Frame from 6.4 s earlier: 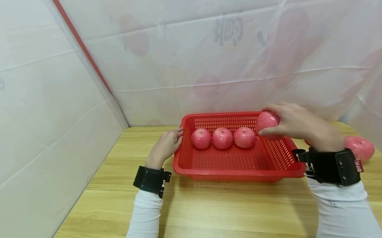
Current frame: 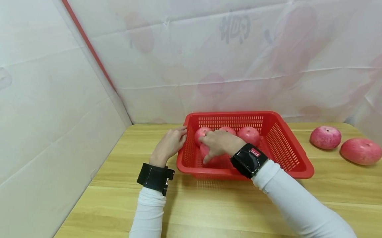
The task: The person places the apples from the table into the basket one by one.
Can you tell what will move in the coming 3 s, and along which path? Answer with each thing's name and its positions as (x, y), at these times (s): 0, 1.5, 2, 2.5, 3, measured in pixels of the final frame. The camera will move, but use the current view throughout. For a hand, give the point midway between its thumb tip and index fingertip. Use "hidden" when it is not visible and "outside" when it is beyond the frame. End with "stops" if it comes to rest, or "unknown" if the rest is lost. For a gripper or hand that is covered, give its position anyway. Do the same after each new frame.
right hand: (204, 154) (205, 162) (205, 161) (203, 158) (212, 145)

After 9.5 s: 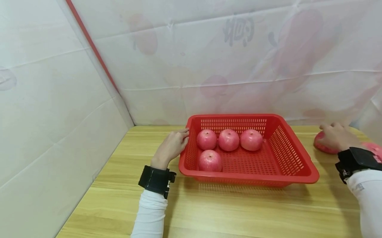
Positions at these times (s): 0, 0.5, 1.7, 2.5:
mottled magenta-pink apple: (327, 142) (324, 144) (317, 130) (308, 119)
right hand: (327, 135) (322, 140) (314, 126) (305, 114)

